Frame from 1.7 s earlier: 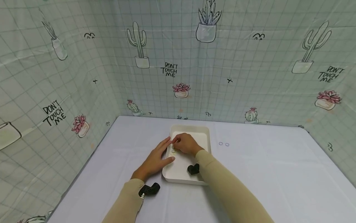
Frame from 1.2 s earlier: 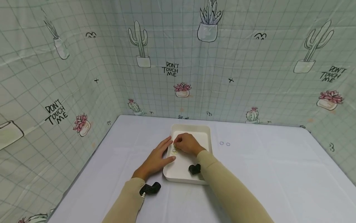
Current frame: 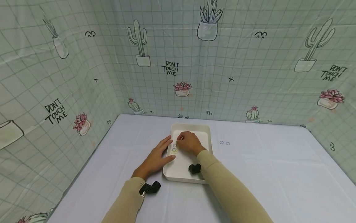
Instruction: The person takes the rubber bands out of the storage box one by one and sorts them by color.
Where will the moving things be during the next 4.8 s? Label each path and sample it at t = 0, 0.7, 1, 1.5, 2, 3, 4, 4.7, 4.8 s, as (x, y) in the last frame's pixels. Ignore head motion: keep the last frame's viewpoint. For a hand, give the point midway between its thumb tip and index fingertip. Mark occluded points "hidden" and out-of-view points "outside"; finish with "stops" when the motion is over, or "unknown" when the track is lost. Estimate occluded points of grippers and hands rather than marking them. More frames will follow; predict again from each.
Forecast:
blue rubber band: (175, 146) (175, 146) (175, 145) (175, 145) (176, 144) (177, 142) (179, 138) (186, 137) (186, 137)
right hand: (179, 141) (174, 143) (174, 144) (175, 144) (177, 143) (179, 142) (180, 135) (187, 135) (187, 136)

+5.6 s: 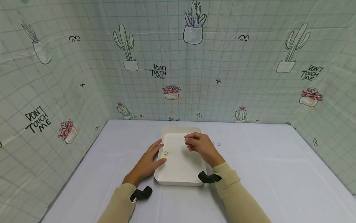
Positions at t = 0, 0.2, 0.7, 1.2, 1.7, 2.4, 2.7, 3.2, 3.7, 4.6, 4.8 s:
blue rubber band: (185, 141) (186, 140) (189, 142) (195, 143) (200, 142) (209, 143) (215, 141) (220, 139) (223, 139) (227, 140) (226, 142)
right hand: (186, 139) (187, 139) (190, 140) (196, 140) (201, 139) (209, 140) (215, 138) (220, 136) (224, 136) (229, 137) (228, 139)

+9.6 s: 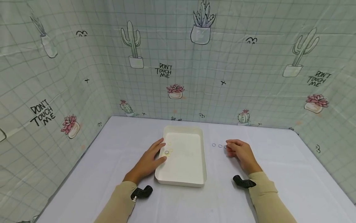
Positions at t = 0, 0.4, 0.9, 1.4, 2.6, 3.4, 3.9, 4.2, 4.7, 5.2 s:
right hand: (228, 141) (221, 141) (215, 140) (208, 138) (187, 133) (171, 145) (168, 148) (169, 149) (170, 149) (172, 145)

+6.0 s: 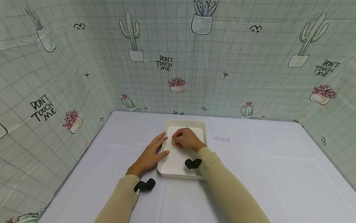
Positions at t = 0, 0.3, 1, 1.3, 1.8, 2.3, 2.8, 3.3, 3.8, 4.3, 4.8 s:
blue rubber band: (173, 141) (174, 139) (175, 136) (184, 135) (194, 136) (204, 134) (213, 135) (224, 136) (228, 135) (232, 136) (236, 138)
right hand: (174, 139) (175, 138) (176, 132) (185, 132) (196, 133) (205, 131) (215, 132) (225, 132) (229, 132) (233, 134) (236, 136)

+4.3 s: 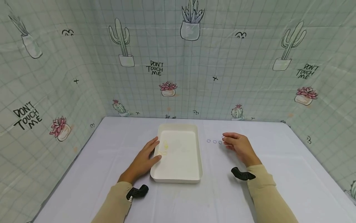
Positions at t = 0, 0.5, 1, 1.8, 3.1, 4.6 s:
right hand: (224, 135) (227, 138) (229, 140) (226, 140) (230, 137) (204, 134)

